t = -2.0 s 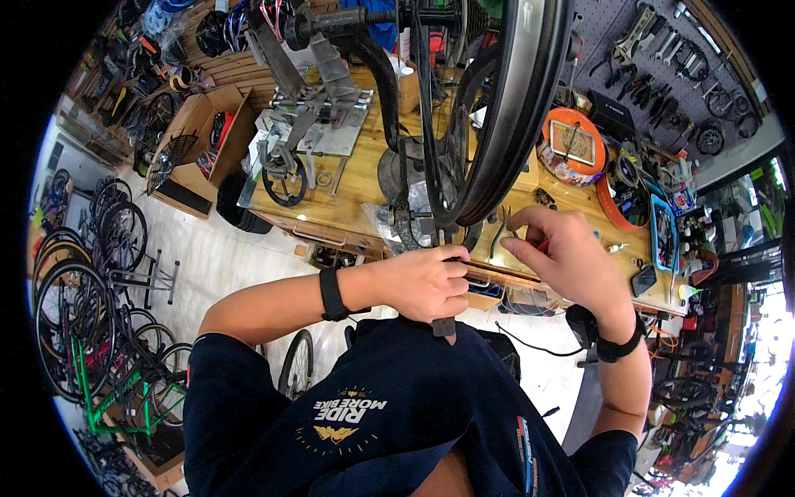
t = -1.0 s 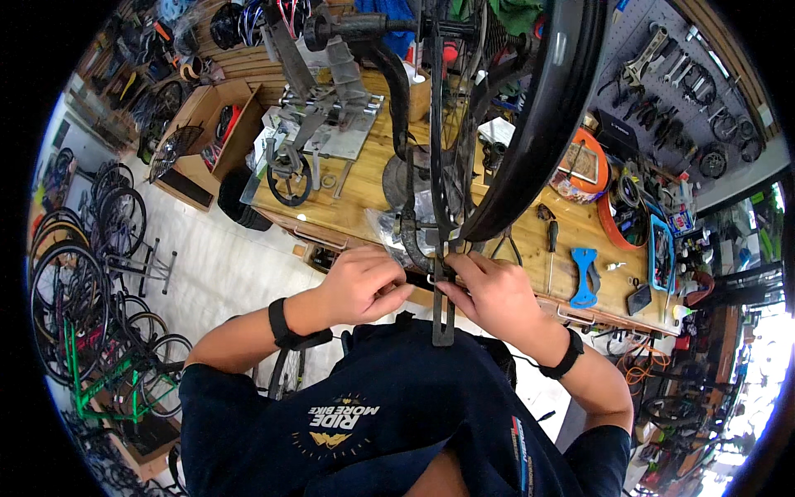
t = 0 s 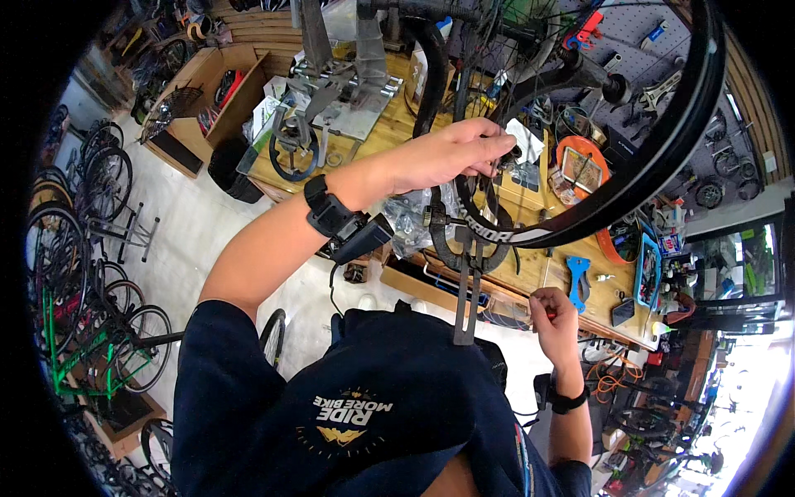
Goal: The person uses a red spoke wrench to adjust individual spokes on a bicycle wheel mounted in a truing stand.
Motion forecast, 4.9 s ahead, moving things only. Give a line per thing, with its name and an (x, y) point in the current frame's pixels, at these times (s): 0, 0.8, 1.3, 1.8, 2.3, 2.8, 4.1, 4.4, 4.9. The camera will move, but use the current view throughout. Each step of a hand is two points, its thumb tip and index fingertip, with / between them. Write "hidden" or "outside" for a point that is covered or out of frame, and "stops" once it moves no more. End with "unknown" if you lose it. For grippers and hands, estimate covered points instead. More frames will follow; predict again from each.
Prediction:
red spoke wrench: (550, 314) hidden hidden hidden hidden hidden (557, 225) (536, 203) (544, 207)
black spoked bicycle wheel: (571, 87) (548, 73) (566, 85) (564, 110) (559, 77) (531, 71) (561, 91) (555, 85) (558, 84)
left hand: (508, 141)/(511, 143) (541, 124)/(558, 51) (572, 85)/(589, 27) (485, 147)/(476, 164) (500, 164)/(480, 159) (561, 99)/(565, 133) (499, 170)/(479, 157) (506, 169)/(479, 165) (502, 169)/(479, 164)
right hand: (533, 300)/(534, 300) (521, 343)/(521, 343) (525, 337)/(525, 336) (534, 320)/(533, 319) (529, 315)/(529, 311) (518, 327)/(518, 320) (548, 223)/(552, 210) (524, 201)/(531, 192) (532, 204)/(538, 199)

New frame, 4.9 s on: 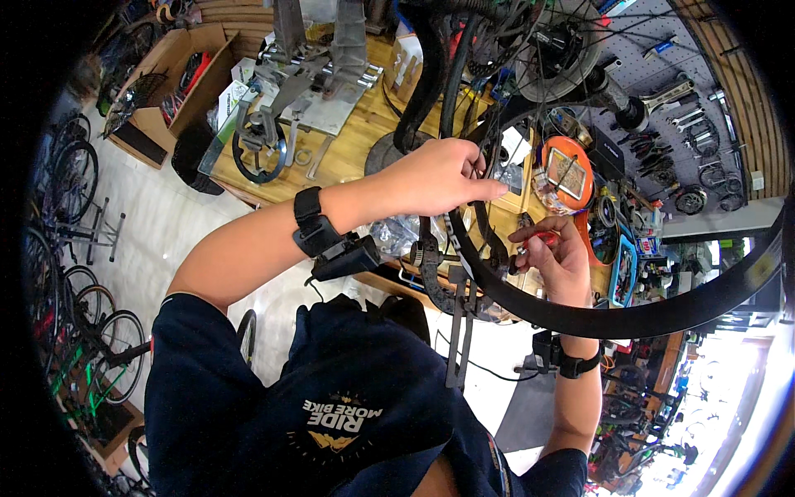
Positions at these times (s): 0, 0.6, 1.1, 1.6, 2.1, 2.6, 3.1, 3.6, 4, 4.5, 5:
red spoke wrench: (543, 240) (534, 246) (499, 226) (493, 221) (490, 221) (486, 220) (492, 229) (480, 224) (481, 226) (491, 237) (477, 218)
left hand: (502, 196)/(473, 184) (501, 199)/(473, 182) (494, 194)/(473, 179) (492, 192)/(473, 178) (496, 194)/(475, 177) (494, 194)/(473, 174) (491, 196)/(475, 178) (491, 193)/(474, 177) (491, 193)/(474, 179) (498, 198)/(477, 187) (486, 188)/(473, 172)
right hand: (532, 237)/(537, 228) (525, 246)/(531, 233) (480, 236)/(484, 221) (476, 233)/(481, 216) (472, 234)/(480, 223) (476, 232)/(486, 242) (485, 244)/(475, 231) (472, 224)/(471, 232) (473, 226)/(470, 214) (502, 233)/(479, 230) (472, 223)/(466, 219)

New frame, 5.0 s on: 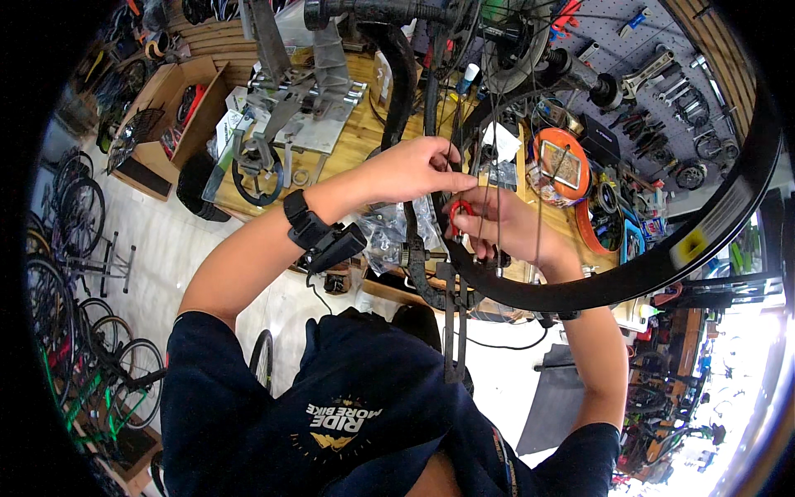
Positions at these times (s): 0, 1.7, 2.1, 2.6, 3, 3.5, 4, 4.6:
red spoke wrench: (461, 215) hidden (452, 229) (455, 218) (473, 211) (525, 204) (528, 204) (501, 209)
black spoked bicycle wheel: (566, 106) (559, 131) (550, 131) (563, 115) (559, 106) (566, 117) (569, 120) (563, 108)
left hand: (467, 185)/(455, 172) (457, 208)/(437, 203) (441, 233)/(434, 223) (457, 202)/(441, 201) (463, 174)/(445, 160) (506, 178)/(475, 190) (525, 167)/(482, 192) (467, 184)/(456, 173)
right hand: (456, 220)/(452, 218) (446, 227)/(451, 204) (459, 223)/(469, 209) (476, 230)/(466, 209) (479, 212)/(475, 205) (530, 207)/(528, 188) (525, 217)/(529, 187) (495, 227)/(497, 197)

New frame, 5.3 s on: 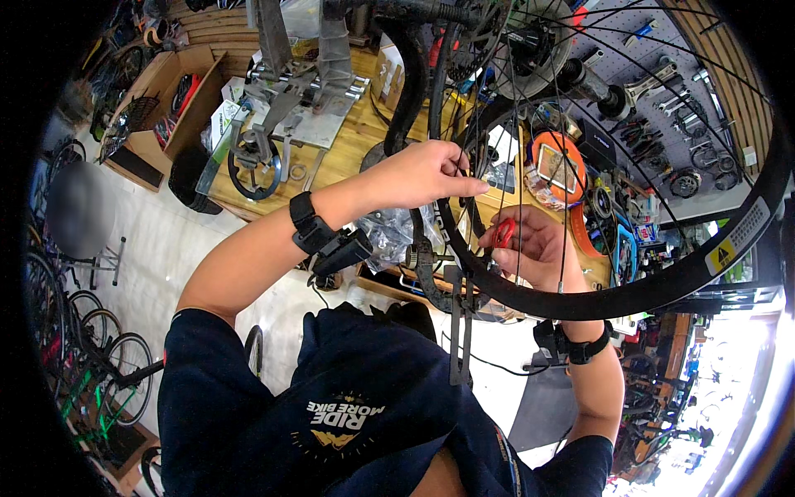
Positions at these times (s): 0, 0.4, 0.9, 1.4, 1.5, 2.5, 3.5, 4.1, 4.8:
red spoke wrench: (503, 234) (500, 235) (491, 230) (494, 240) (491, 241) (485, 224) (487, 225) (478, 221) (461, 216)
black spoked bicycle wheel: (574, 112) (575, 113) (575, 113) (577, 114) (577, 114) (579, 115) (576, 114) (577, 116) (553, 138)
left hand: (482, 190)/(460, 180) (477, 191)/(461, 182) (478, 188)/(461, 175) (475, 190)/(460, 182) (477, 189)/(460, 183) (494, 196)/(472, 194) (490, 195)/(470, 195) (489, 193)/(469, 195) (492, 187)/(466, 188)
right hand: (494, 255)/(496, 218) (488, 255)/(489, 220) (475, 243)/(473, 225) (501, 231)/(473, 222) (509, 224)/(486, 218) (466, 239)/(477, 210) (471, 237)/(472, 213) (466, 230)/(465, 204) (460, 226)/(455, 222)

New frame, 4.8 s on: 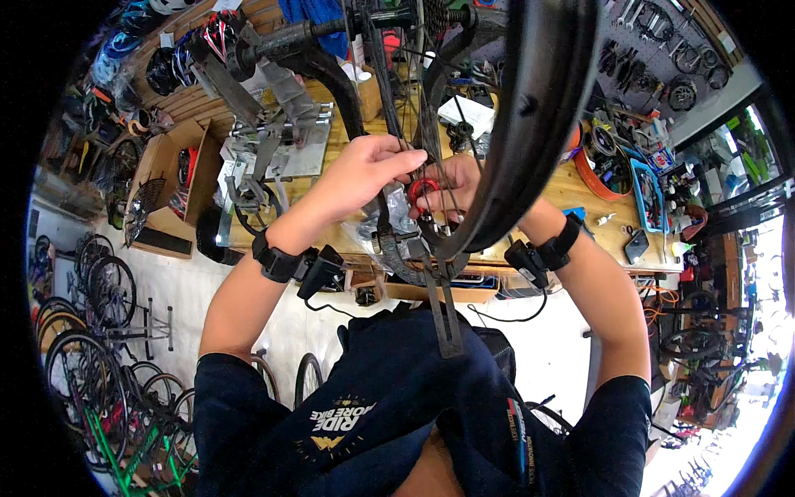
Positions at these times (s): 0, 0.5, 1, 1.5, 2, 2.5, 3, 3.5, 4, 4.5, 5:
red spoke wrench: (422, 194) (413, 200) (412, 197) (411, 195) (417, 188) (459, 179) (499, 171) (509, 188) (516, 190) (517, 195) (521, 198)
black spoked bicycle wheel: (472, 87) (443, 93) (444, 78) (428, 89) (435, 79) (438, 75) (447, 75) (466, 100) (458, 83) (467, 94) (477, 104)
left hand: (424, 156)/(413, 166) (420, 148)/(419, 168) (424, 150)/(419, 167) (416, 151)/(417, 166) (421, 149)/(421, 163) (417, 155)/(411, 160) (411, 144)/(410, 142) (401, 241)/(446, 177) (376, 199)/(386, 176) (344, 193)/(410, 138) (441, 205)/(448, 71)
right hand: (422, 203)/(420, 201) (411, 189)/(406, 196) (398, 199)/(385, 189) (389, 182)/(404, 190) (426, 178)/(419, 181) (461, 140)/(452, 134) (497, 164)/(487, 158) (516, 184)/(506, 174) (526, 182)/(508, 173) (526, 187)/(511, 180) (530, 191)/(513, 183)

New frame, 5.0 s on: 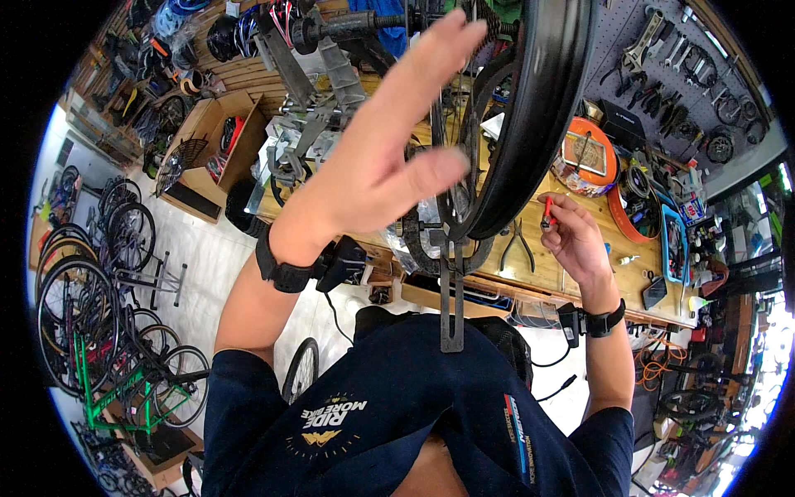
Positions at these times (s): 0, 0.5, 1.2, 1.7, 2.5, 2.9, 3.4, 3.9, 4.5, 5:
red spoke wrench: (547, 212) (544, 211) (526, 204) (486, 193) (483, 196) (482, 195) (478, 196) (470, 198) (470, 195) (459, 191)
black spoked bicycle wheel: (507, 87) (508, 91) (508, 69) (508, 68) (512, 65) (505, 59) (506, 60) (503, 57) (505, 57) (524, 86)
left hand: (464, 167)/(486, 61) (442, 169)/(465, 140) (461, 152)/(444, 132) (481, 157)/(454, 160) (483, 155)/(454, 158) (459, 108)/(459, 142) (483, 138)/(456, 143) (482, 134)/(461, 145) (480, 138)/(460, 145) (464, 132)/(456, 144)
right hand: (556, 206)/(542, 196) (553, 206)/(539, 196) (530, 201)/(522, 187) (488, 199)/(484, 182) (484, 189)/(485, 182) (485, 185)/(477, 185) (474, 192)/(470, 183) (464, 202)/(468, 199) (449, 190)/(450, 181) (438, 188)/(436, 182)

